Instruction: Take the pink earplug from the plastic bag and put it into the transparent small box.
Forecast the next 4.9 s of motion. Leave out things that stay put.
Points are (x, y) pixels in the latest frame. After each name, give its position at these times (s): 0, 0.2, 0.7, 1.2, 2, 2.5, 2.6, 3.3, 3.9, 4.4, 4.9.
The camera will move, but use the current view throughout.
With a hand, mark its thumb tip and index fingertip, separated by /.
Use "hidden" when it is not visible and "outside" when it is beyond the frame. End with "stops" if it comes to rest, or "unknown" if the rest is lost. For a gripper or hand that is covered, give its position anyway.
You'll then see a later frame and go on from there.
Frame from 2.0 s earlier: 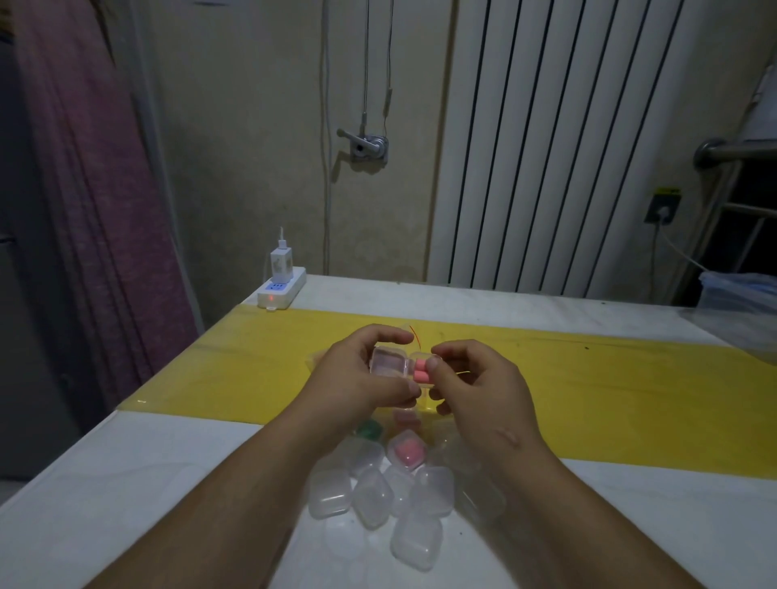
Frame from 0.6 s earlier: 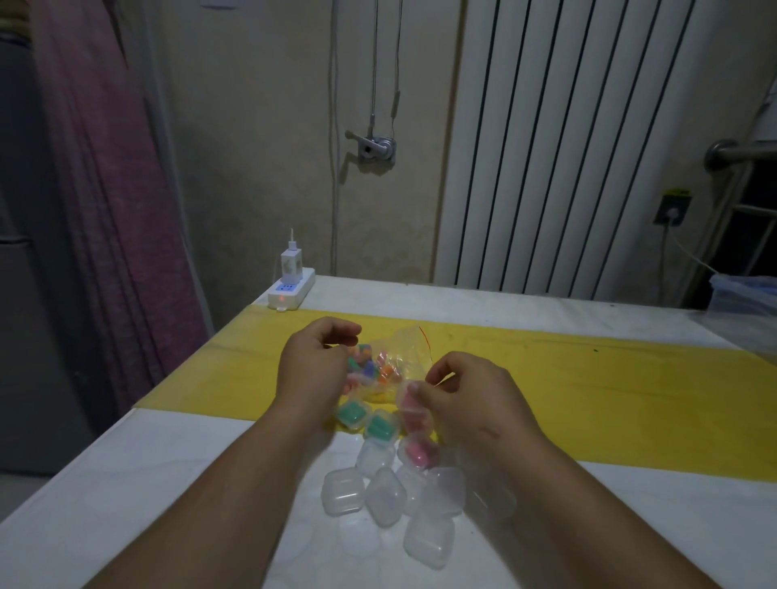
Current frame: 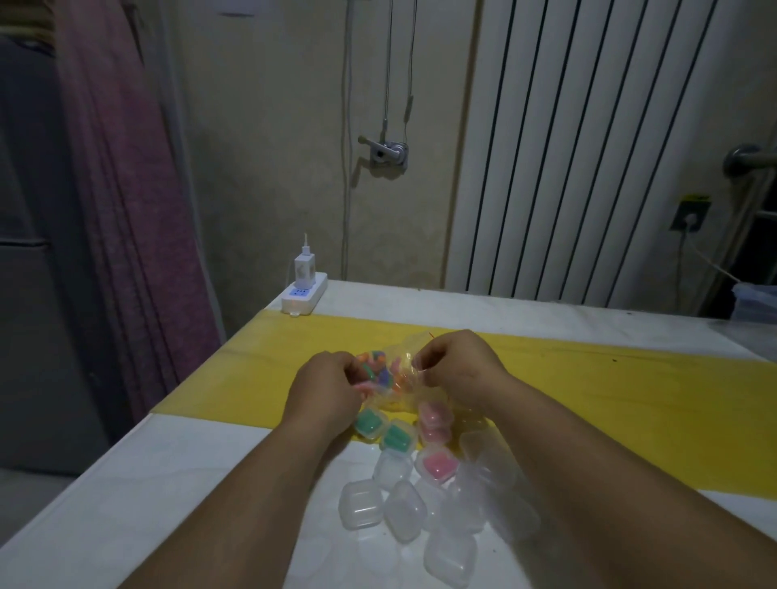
plastic bag of colorful earplugs: (391, 370) (384, 371) (377, 373) (370, 370) (370, 370) (367, 369) (365, 369) (369, 370) (381, 365) (421, 340) (421, 340)
pair of pink earplugs: hidden hidden hidden hidden hidden hidden hidden hidden (422, 358) (459, 389) (454, 387)
left hand: (359, 389)/(367, 381) (355, 388)/(364, 378) (357, 386)/(364, 382) (363, 383)/(360, 380) (349, 382)/(357, 380) (346, 378)/(354, 378) (347, 377)/(353, 379) (355, 368)/(352, 378) (341, 375)/(348, 374) (428, 387)/(447, 373) (444, 381)/(439, 376)
right hand: (426, 378)/(413, 372) (419, 388)/(403, 384) (383, 388)/(380, 387) (351, 385)/(361, 385) (349, 381)/(358, 383) (344, 380)/(357, 388) (343, 383)/(350, 388) (370, 378)/(359, 373) (406, 361)/(409, 353) (441, 391)/(452, 381) (457, 389)/(456, 377)

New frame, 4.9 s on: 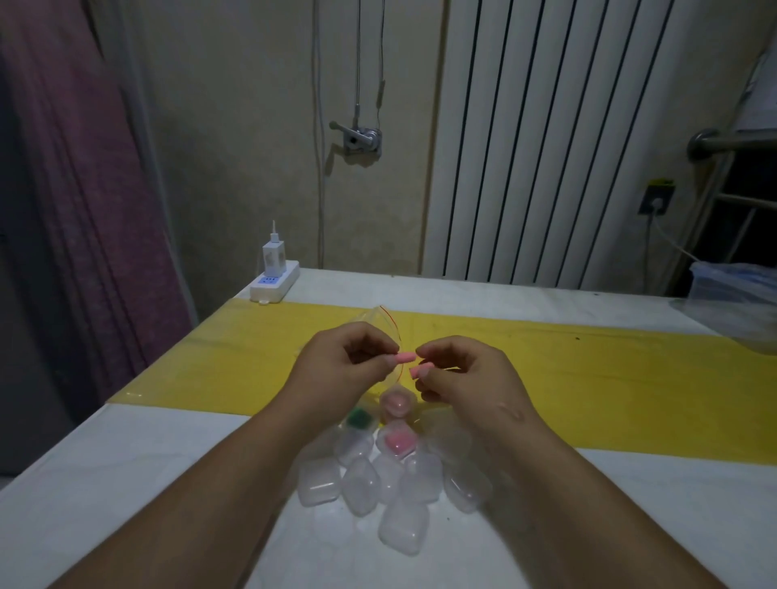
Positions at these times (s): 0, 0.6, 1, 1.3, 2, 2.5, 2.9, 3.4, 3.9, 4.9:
pair of pink earplugs: (413, 364) (409, 368) (411, 370) (425, 360) hidden hidden hidden (414, 393) (414, 391) (408, 367)
small transparent box: (353, 446) (353, 446) (351, 450) (368, 386) (382, 353) (390, 358) (392, 359) (385, 349) (393, 357) (382, 355)
left hand: (403, 359)/(397, 354) (390, 385)/(373, 382) (371, 451)/(342, 410) (368, 380)/(389, 375) (381, 375)/(393, 334) (393, 374)/(397, 334) (400, 368)/(407, 337) (390, 363)/(385, 341) (395, 368)/(388, 352) (391, 372)/(396, 330)
right hand: (416, 367)/(415, 355) (408, 363)/(413, 362) (406, 362)/(414, 366) (427, 352)/(426, 352) (410, 372)/(403, 371) (403, 361)/(399, 379) (406, 364)/(400, 377) (411, 368)/(401, 372) (405, 362)/(398, 374) (415, 362)/(417, 363)

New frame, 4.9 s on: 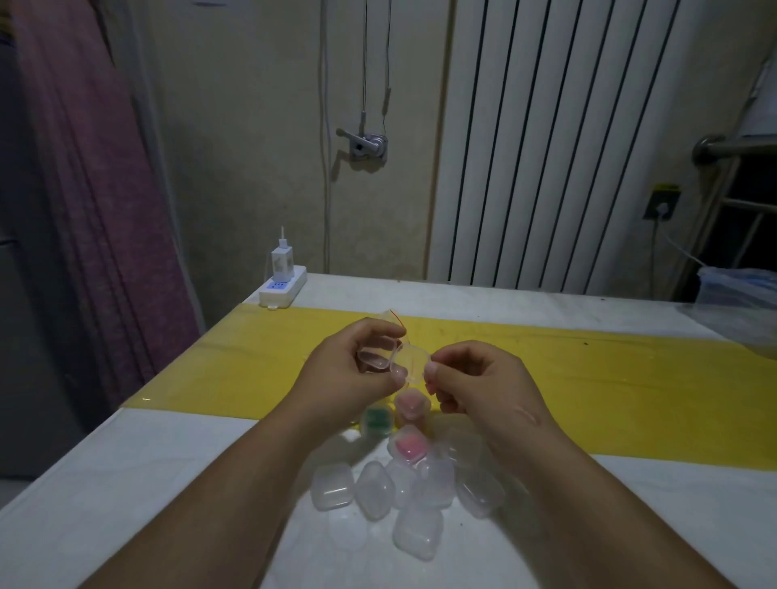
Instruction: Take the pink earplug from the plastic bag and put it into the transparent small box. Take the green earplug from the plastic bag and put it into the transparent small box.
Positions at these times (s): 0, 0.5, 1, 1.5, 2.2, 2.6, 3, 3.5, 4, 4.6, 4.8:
plastic bag of colorful earplugs: (387, 318) (387, 318) (387, 318) (387, 318) (387, 318) (387, 318) (387, 318) (347, 347) (331, 349) (326, 350) (323, 349)
pair of pink earplugs: (419, 372) (416, 360) (409, 362) (412, 366) (417, 365) (374, 428) (371, 455) stops
small transparent box: (393, 361) (393, 358) (394, 360) (400, 363) (420, 366) (374, 427) (371, 454) stops
left hand: (403, 377)/(407, 336) (412, 380)/(402, 347) (412, 384)/(403, 349) (414, 389)/(407, 339) (400, 350)/(406, 329) (341, 328)/(358, 318) (304, 362)/(325, 318) (321, 356)/(322, 338) (311, 367)/(309, 332) (313, 358)/(313, 340) (313, 358)/(318, 336)
right hand: (426, 367)/(429, 368) (421, 355)/(428, 353) (418, 352)/(415, 354) (413, 354)/(428, 345) (413, 356)/(421, 354) (360, 424)/(372, 399) (398, 376)/(393, 368) (402, 361)/(375, 367) (356, 353)/(356, 357) (335, 344)/(343, 359) (343, 329)/(347, 353)

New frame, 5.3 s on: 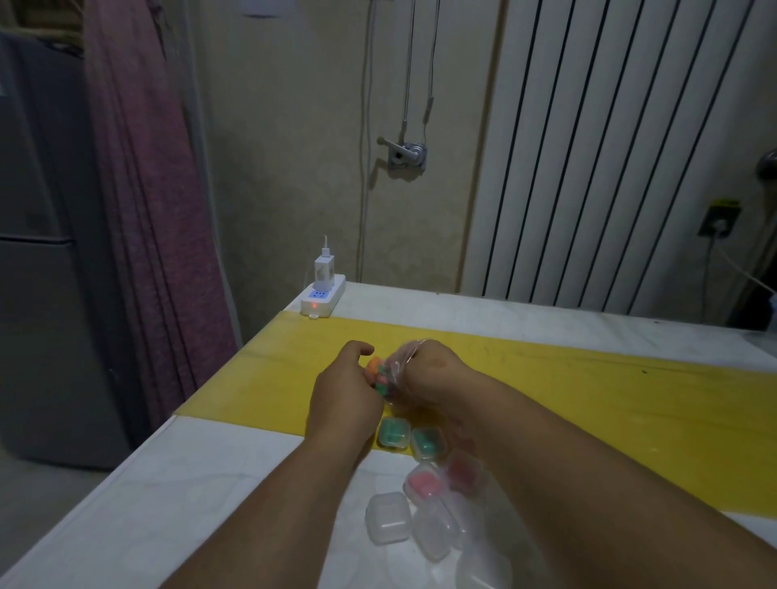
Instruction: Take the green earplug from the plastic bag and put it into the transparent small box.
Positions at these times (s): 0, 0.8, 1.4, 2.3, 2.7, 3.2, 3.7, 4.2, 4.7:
right hand: (386, 373)/(389, 381) (387, 369)/(379, 366) (397, 361)/(393, 353) (402, 375)/(391, 388) (391, 373)/(380, 371) (392, 374)/(386, 368) (394, 375)/(379, 367) (384, 370)/(384, 370) (380, 364)/(381, 367)

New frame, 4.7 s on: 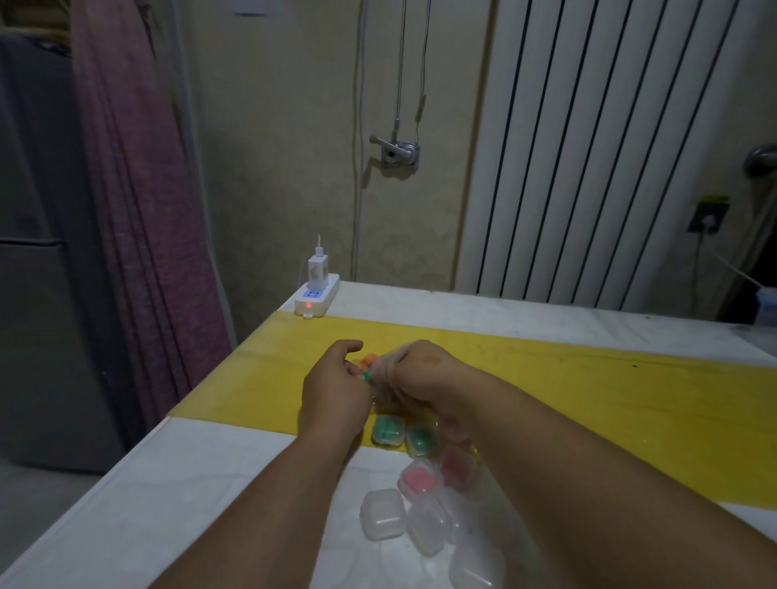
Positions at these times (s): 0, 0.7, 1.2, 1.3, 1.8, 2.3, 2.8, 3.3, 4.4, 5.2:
plastic bag of colorful earplugs: (379, 370) (382, 372) (382, 372) (381, 371) (382, 371) (385, 365) (384, 368) (391, 370) (440, 388) (440, 388)
pair of green earplugs: hidden hidden hidden hidden hidden hidden hidden hidden (479, 358) (481, 390)
left hand: (346, 376)/(360, 339) (355, 373)/(362, 339) (352, 364)/(359, 340) (353, 363)/(359, 341) (352, 374)/(357, 339) (355, 372)/(357, 338) (352, 370)/(350, 336) (354, 370)/(354, 339) (356, 363)/(346, 350) (471, 398)/(469, 377)
right hand: (374, 362)/(375, 365) (380, 370)/(375, 367) (375, 384)/(378, 375) (382, 390)/(390, 383) (360, 371)/(373, 356) (374, 372)/(370, 367) (365, 372)/(362, 367) (375, 371)/(372, 364) (492, 352)/(474, 342) (492, 382)/(476, 380)

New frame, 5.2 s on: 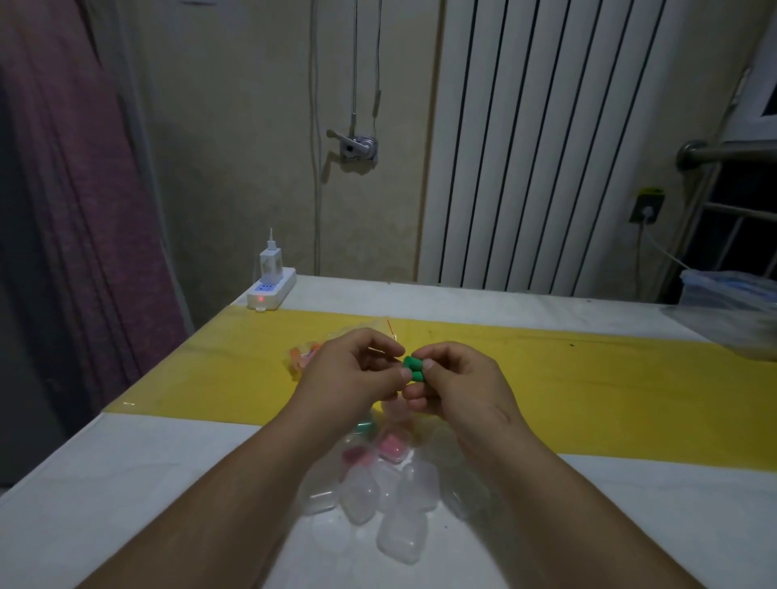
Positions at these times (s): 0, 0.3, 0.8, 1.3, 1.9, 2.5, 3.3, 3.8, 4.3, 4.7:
pair of green earplugs: (414, 368) (406, 369) (408, 365) (441, 355) (429, 374) (413, 385) (416, 378) (425, 354) (402, 367) (407, 367)
small transparent box: (443, 447) (443, 447) (443, 447) (438, 445) (393, 356) (398, 361) (399, 371) (386, 364) (385, 365) (394, 362)
left hand: (405, 376)/(402, 357) (401, 375)/(396, 358) (394, 366)/(403, 348) (447, 445)/(451, 415) (395, 371)/(394, 344) (402, 374)/(403, 350) (385, 372)/(403, 352) (399, 381)/(399, 344) (404, 381)/(401, 345) (400, 375)/(394, 339)
right hand: (426, 361)/(410, 359) (416, 360)/(406, 359) (414, 370)/(415, 360) (446, 356)/(446, 349) (436, 366)/(428, 365) (409, 365)/(405, 374) (421, 367)/(413, 368) (437, 355)/(428, 341) (410, 356)/(405, 351) (418, 359)/(417, 344)

